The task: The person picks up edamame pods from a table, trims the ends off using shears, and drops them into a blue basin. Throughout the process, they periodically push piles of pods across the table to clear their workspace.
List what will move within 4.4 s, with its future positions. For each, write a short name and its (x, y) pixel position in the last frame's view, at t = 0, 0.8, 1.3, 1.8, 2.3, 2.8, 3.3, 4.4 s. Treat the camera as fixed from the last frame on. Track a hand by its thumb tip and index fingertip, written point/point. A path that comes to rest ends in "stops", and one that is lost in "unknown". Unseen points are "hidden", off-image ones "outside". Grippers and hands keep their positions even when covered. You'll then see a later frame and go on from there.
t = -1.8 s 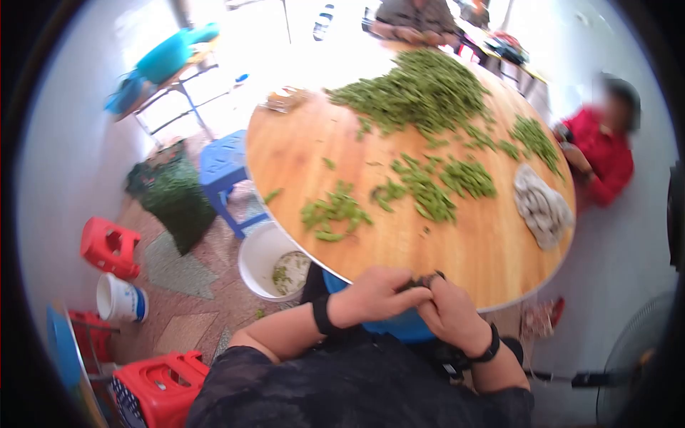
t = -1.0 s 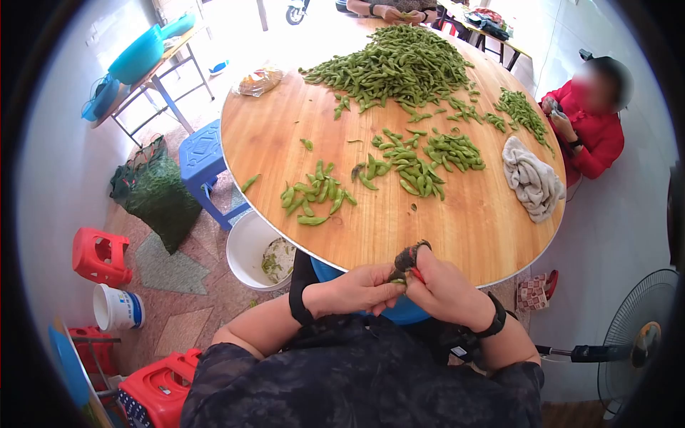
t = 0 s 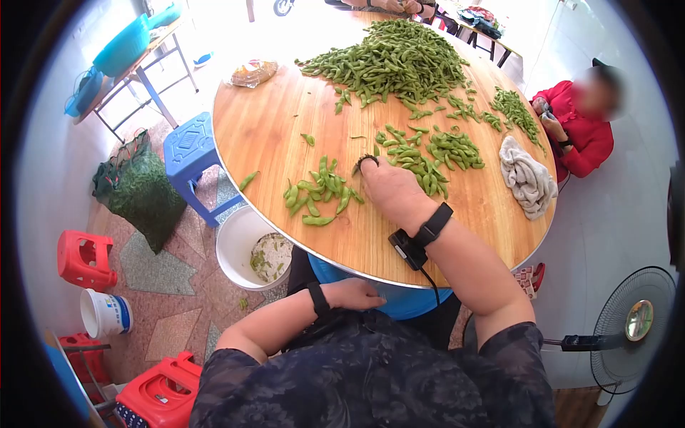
red-handled shears: (410, 228) (432, 263) (433, 274) (433, 285) (434, 283) (445, 280) (442, 283) (391, 224)
green edamame pod: hidden (409, 247) (407, 253) (411, 265) (416, 275) (427, 280) (424, 285) hidden
left hand: (383, 300)/(376, 300) (405, 249)/(408, 260) (405, 259)/(401, 272) (406, 275)/(407, 284) (407, 284)/(399, 285) (409, 294)/(393, 291) (424, 281)/(418, 300) (383, 298)/(387, 292)
right hand: (370, 176)/(371, 171) (419, 259)/(421, 242) (441, 236)/(438, 224) (426, 275)/(417, 274) (428, 282)/(418, 280) (436, 284)/(431, 282) (428, 287)/(430, 288) (381, 227)/(391, 219)

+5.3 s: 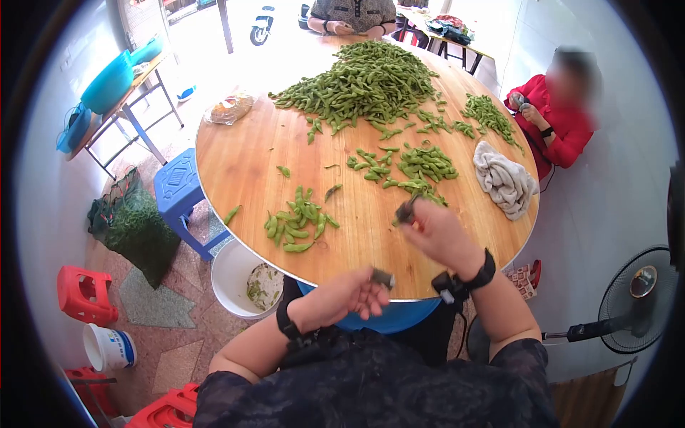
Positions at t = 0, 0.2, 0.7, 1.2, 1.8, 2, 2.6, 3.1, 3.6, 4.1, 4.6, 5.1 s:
red-handled shears: (414, 224) (418, 235) (427, 263) (422, 291) (427, 287) (437, 313) (415, 292) (413, 301) (421, 304) (429, 306) (413, 309) (421, 271)
green edamame pod: hidden (384, 255) (387, 269) (397, 280) (403, 289) (405, 302) hidden hidden (393, 319) (407, 315) (398, 314) (381, 305)
left hand: (369, 267)/(386, 285) (375, 256)/(390, 272) (387, 277)/(388, 285) (399, 291)/(395, 299) (402, 296)/(392, 294) (405, 310)/(397, 320) (414, 293)/(407, 307) (403, 308)/(400, 323) (404, 320)/(404, 324) (387, 316)/(388, 318) (402, 323)/(404, 319) (366, 327)/(374, 333)
right hand: (406, 229)/(409, 220) (392, 287)/(396, 278) (421, 266)/(419, 258) (419, 288)/(417, 288) (426, 287)/(414, 282) (424, 298)/(413, 299) (412, 295)/(416, 287) (410, 312)/(409, 307) (413, 324)/(414, 312) (427, 313)/(430, 301) (406, 316)/(412, 304) (391, 304)/(391, 289)

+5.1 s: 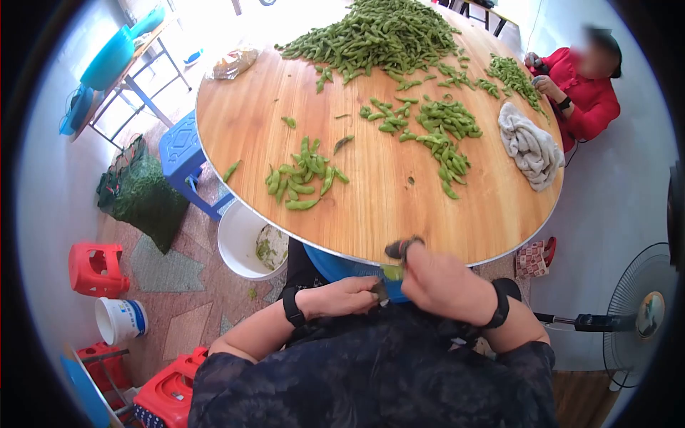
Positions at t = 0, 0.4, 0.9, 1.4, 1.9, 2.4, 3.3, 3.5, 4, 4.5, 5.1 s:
red-handled shears: (440, 238) (447, 204) (454, 166) (451, 251) (454, 227) (446, 277) (435, 305) (438, 276) (426, 280) (435, 284) (425, 279)
green edamame pod: (392, 273) (317, 222) stops
green edamame pod: hidden hidden (435, 144) (421, 245) (419, 237) (419, 260) (413, 287) (420, 277) (416, 297) (411, 279) (399, 282)
left hand: (375, 297)/(383, 303) (373, 267)/(383, 247) (373, 298)/(381, 299) (414, 244)/(431, 251) (417, 251)/(414, 258) (412, 273)/(404, 277) (408, 287)/(414, 292) (406, 295)/(399, 295) (417, 284)/(410, 306) (405, 275)/(408, 289) (407, 283)/(413, 287)
right hand: (403, 275)/(405, 257) (402, 143)/(408, 136) (437, 152)/(436, 145) (429, 251)/(425, 232) (453, 226)/(449, 210) (440, 271)/(422, 262) (422, 292)/(408, 290) (427, 281)/(419, 281) (424, 289)/(425, 287) (424, 288)/(423, 275) (409, 304)/(419, 293)

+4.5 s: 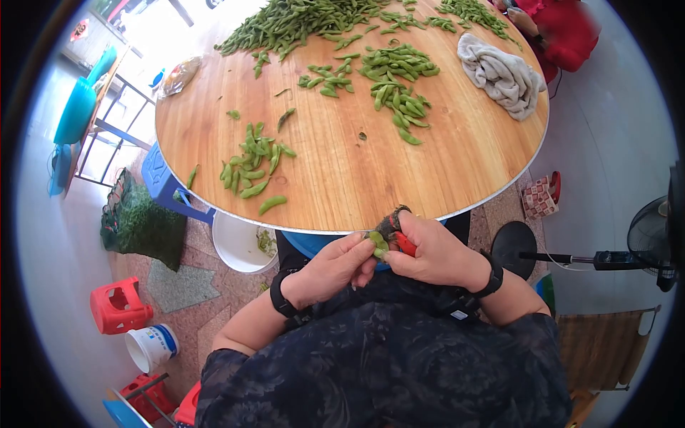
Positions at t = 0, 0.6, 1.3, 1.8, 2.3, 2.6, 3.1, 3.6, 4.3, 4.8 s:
red-handled shears: (405, 245) (390, 242) (370, 238) (377, 207) (385, 172) (317, 112) hidden hidden hidden (414, 185)
green edamame pod: (377, 244) (361, 249) (349, 245) (340, 244) (354, 193) hidden hidden hidden hidden hidden
small bunch of edamame pods: (327, 79) (327, 79) (327, 79) (327, 79) (327, 79) (327, 79) (327, 79) (383, 101) (408, 101) (408, 101)
left hand: (369, 241)/(378, 255) (372, 249)/(380, 253) (356, 253)/(366, 244) (352, 243)/(367, 223) (346, 274)/(364, 269) (351, 242)/(356, 220) (354, 258)/(351, 250) (358, 264)/(353, 259) (371, 285)/(364, 280) (379, 189)/(401, 178)
right hand: (392, 251)/(389, 237) (376, 273)/(382, 259) (364, 247)/(373, 232) (359, 261)/(358, 244) (371, 183)/(374, 171) (302, 120)/(313, 111) (258, 95)/(261, 89) (386, 110)/(389, 97) (420, 141)/(427, 140) (395, 180)/(400, 172)

